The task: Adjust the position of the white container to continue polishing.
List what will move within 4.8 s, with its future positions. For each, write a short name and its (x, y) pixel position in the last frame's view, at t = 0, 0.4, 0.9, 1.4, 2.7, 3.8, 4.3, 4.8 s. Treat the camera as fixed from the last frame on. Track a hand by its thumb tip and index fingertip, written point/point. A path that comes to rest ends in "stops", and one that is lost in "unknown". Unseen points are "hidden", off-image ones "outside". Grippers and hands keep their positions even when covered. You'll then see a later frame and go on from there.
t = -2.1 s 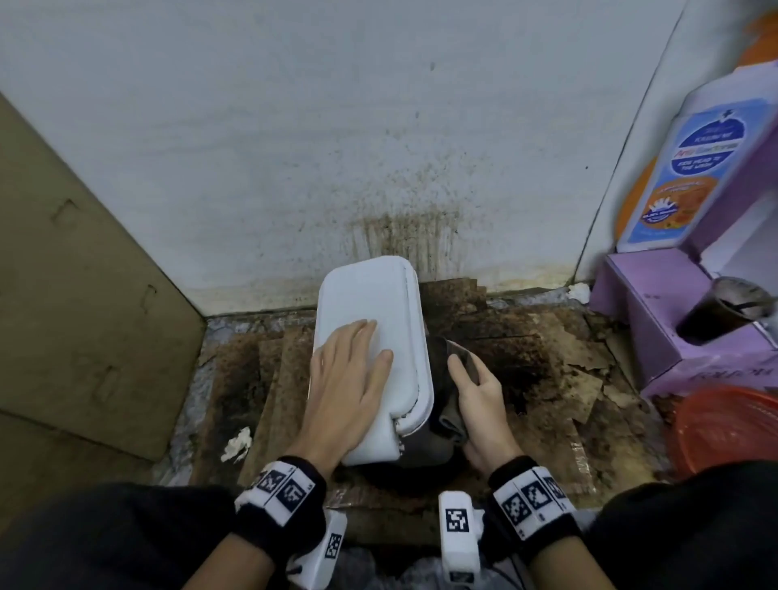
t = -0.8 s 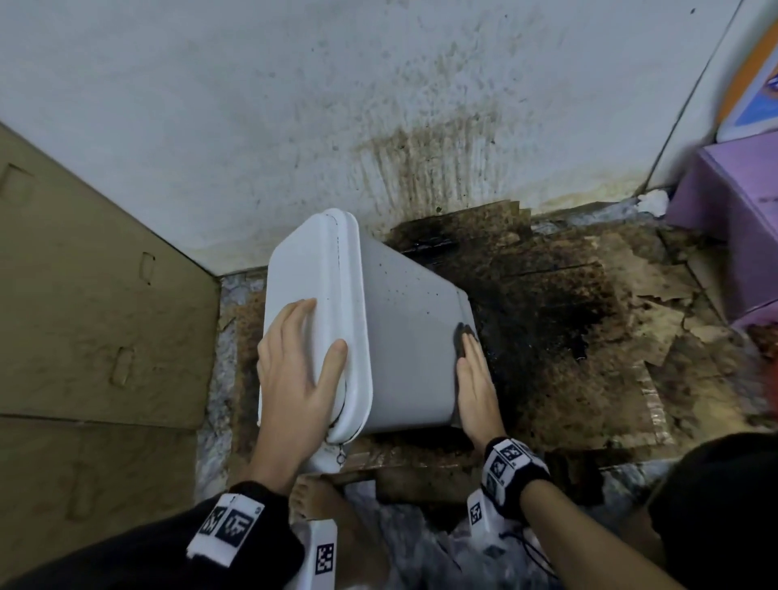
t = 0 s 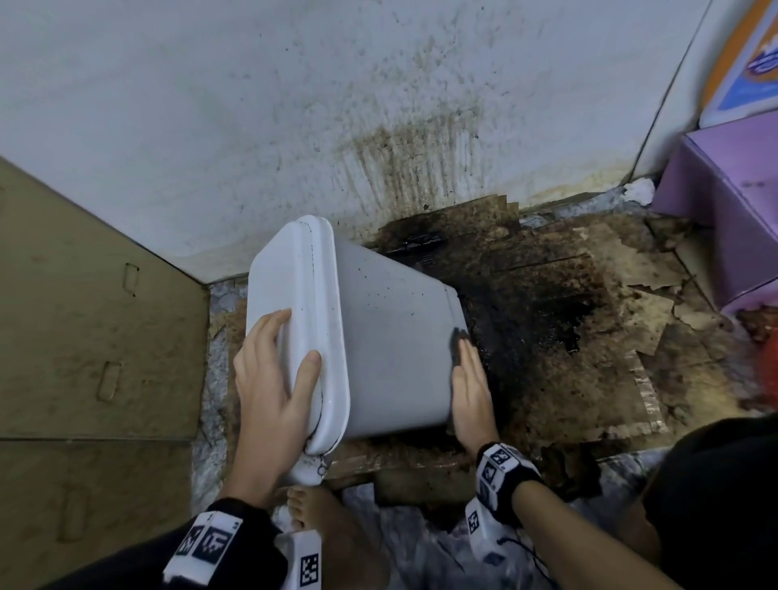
dark polishing sheet: (459, 348) (399, 337) (467, 364) (383, 341) (417, 284) (439, 302) (344, 265) (450, 311)
right hand: (458, 366)/(458, 339) (399, 366)/(396, 329) (465, 375)/(470, 352) (375, 369)/(375, 328) (414, 305)/(418, 277) (433, 301)/(437, 278) (342, 286)/(341, 246) (446, 311)/(452, 292)

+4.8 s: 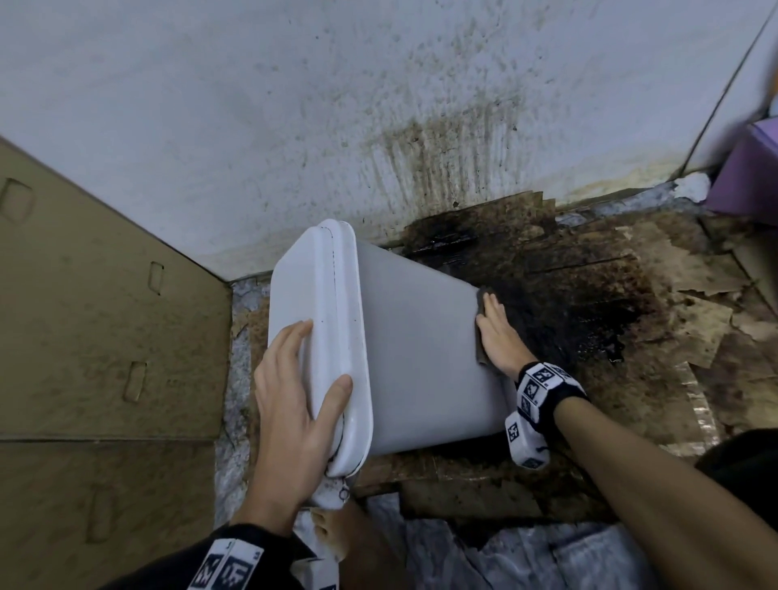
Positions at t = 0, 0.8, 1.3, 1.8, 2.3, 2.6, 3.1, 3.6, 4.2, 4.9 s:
dark polishing sheet: (484, 316) (463, 315) (395, 304) (468, 345) (394, 311) (373, 251) (378, 301) (363, 227) (401, 347) (488, 346)
left hand: (339, 376)/(313, 328) (344, 374)/(317, 327) (354, 372)/(325, 322) (346, 362)/(341, 316) (361, 358)/(355, 309) (355, 359)/(352, 309) (354, 361)/(350, 311) (349, 359)/(346, 310) (360, 363)/(356, 309) (345, 364)/(343, 315)
right hand: (480, 317)/(485, 295) (459, 329)/(461, 295) (392, 337)/(388, 285) (470, 368)/(467, 334) (398, 353)/(395, 300) (372, 281)/(376, 232) (388, 353)/(378, 291) (365, 261)/(363, 212) (414, 403)/(405, 347) (485, 363)/(486, 331)

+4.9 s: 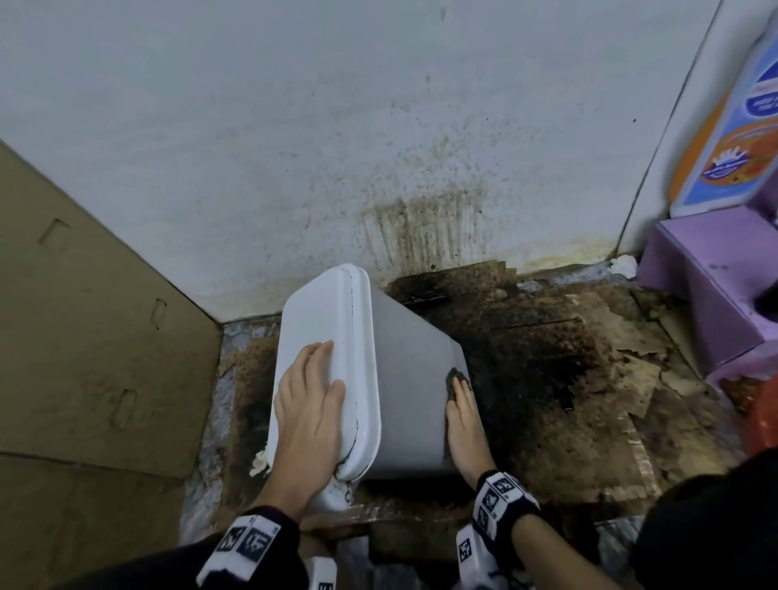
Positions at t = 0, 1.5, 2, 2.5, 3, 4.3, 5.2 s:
white lidded pedal bin: (365, 377) (368, 380) (368, 380) (367, 379) (363, 369) (432, 368) (434, 368)
dark polishing sheet: (455, 386) (407, 365) (463, 403) (395, 369) (411, 343) (488, 342) (446, 310)
left hand: (332, 382)/(334, 344) (321, 385)/(324, 347) (327, 384)/(329, 345) (334, 380)/(333, 342) (379, 371)/(373, 332) (394, 357)/(379, 334) (396, 356)/(382, 333)
right hand: (451, 401)/(453, 373) (399, 387)/(401, 351) (458, 420)/(458, 391) (398, 398)/(396, 363) (423, 339)/(414, 309) (499, 370)/(489, 331) (453, 343)/(428, 303)

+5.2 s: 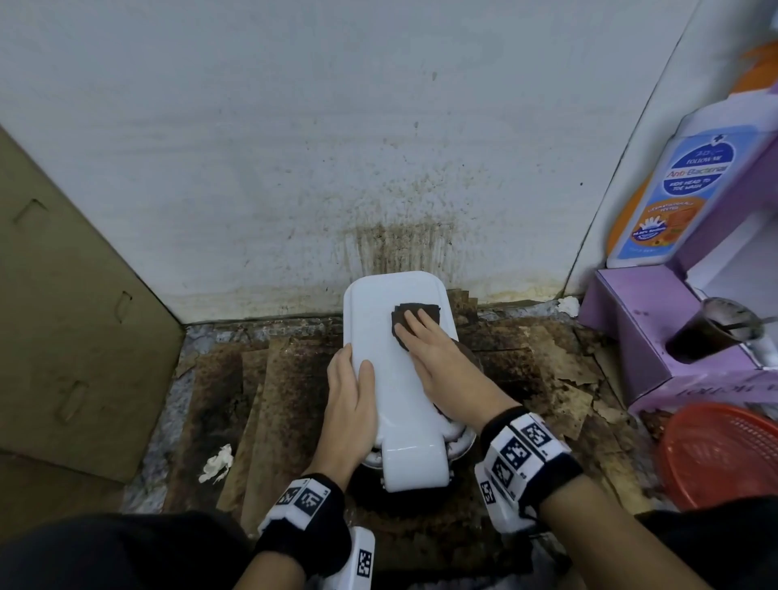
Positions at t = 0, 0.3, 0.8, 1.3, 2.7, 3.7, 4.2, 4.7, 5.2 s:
white lidded pedal bin: (401, 375) (401, 372) (404, 371) (414, 376) (409, 376) (424, 372) (419, 371) (344, 360) (356, 363)
dark polishing sheet: (416, 324) (437, 342) (461, 367) (466, 398) (516, 327) (537, 380) (524, 373) (441, 349) (396, 327)
left hand: (369, 360)/(356, 340) (370, 361)/(357, 340) (376, 359)/(356, 342) (370, 349)/(371, 320) (326, 384)/(320, 352) (333, 333)/(318, 342) (338, 327)/(314, 317) (398, 322)/(387, 292) (361, 321)/(351, 284)
right hand: (419, 353)/(400, 317) (442, 380)/(440, 333) (468, 360)/(469, 339) (473, 388)/(482, 364) (534, 336)/(519, 319) (553, 378)/(543, 353) (540, 375)/(532, 349) (461, 346)/(449, 320) (397, 355)/(402, 321)

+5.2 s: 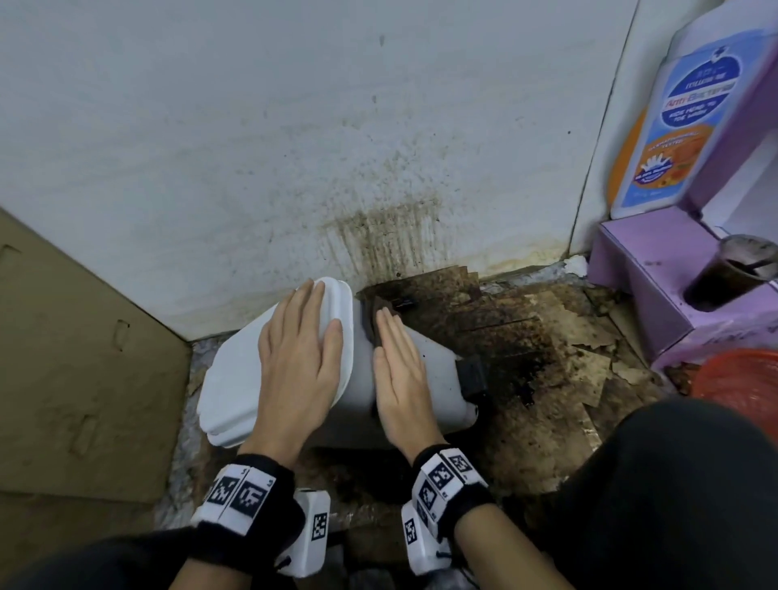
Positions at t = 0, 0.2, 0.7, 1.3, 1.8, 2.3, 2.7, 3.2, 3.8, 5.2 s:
white lidded pedal bin: (334, 369) (329, 369) (324, 372) (323, 371) (318, 372) (318, 374) (322, 376) (318, 376) stops
dark polishing sheet: (377, 322) (428, 351) (342, 321) (343, 320) (418, 346) (386, 335) (348, 325) (418, 344) (399, 345) (329, 327)
left hand: (331, 324)/(320, 286) (310, 327)/(300, 290) (308, 328)/(297, 291) (302, 329)/(292, 293) (293, 333)/(285, 295) (289, 335)/(281, 296) (293, 334)/(283, 297) (296, 334)/(286, 296) (288, 336)/(280, 297) (285, 337)/(275, 299)
right hand: (381, 352)/(383, 315) (427, 365)/(431, 340) (349, 343)/(343, 304) (348, 341)/(348, 305) (417, 358)/(423, 333) (396, 351)/(391, 320) (352, 344)/(353, 308) (420, 357)/(421, 332) (403, 361)/(406, 332) (331, 354)/(331, 314)

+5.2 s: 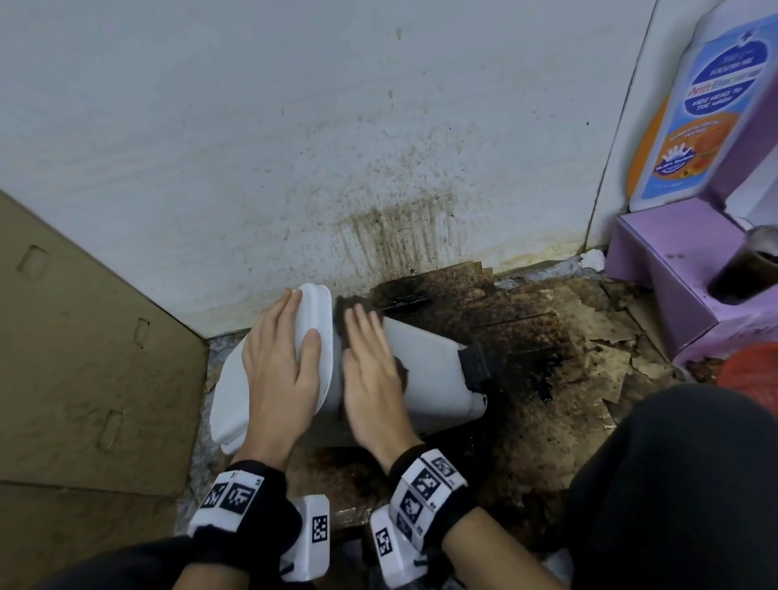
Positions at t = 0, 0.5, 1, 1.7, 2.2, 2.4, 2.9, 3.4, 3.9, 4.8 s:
white lidded pedal bin: (338, 371) (338, 371) (351, 369) (352, 365) (411, 360) (415, 364) (430, 359) (413, 363) (417, 364) (421, 358)
dark polishing sheet: (350, 322) (435, 348) (415, 337) (434, 313) (508, 297) (503, 297) (375, 339) (497, 301) (503, 303) (525, 306)
left hand: (309, 332)/(297, 295) (311, 331)/(300, 293) (330, 328)/(316, 290) (417, 317)/(397, 271) (309, 334)/(307, 322) (316, 345)/(306, 328) (285, 336)/(296, 320) (304, 342)/(301, 327) (314, 340)/(301, 326) (328, 339)/(306, 322)
right hand: (353, 349)/(352, 309) (441, 365)/(441, 337) (411, 357)/(415, 327) (451, 296)/(444, 272) (526, 303)/(518, 278) (523, 319)/(516, 288) (352, 380)/(350, 340) (510, 332)/(515, 292) (515, 325)/(512, 292) (541, 310)/(542, 290)

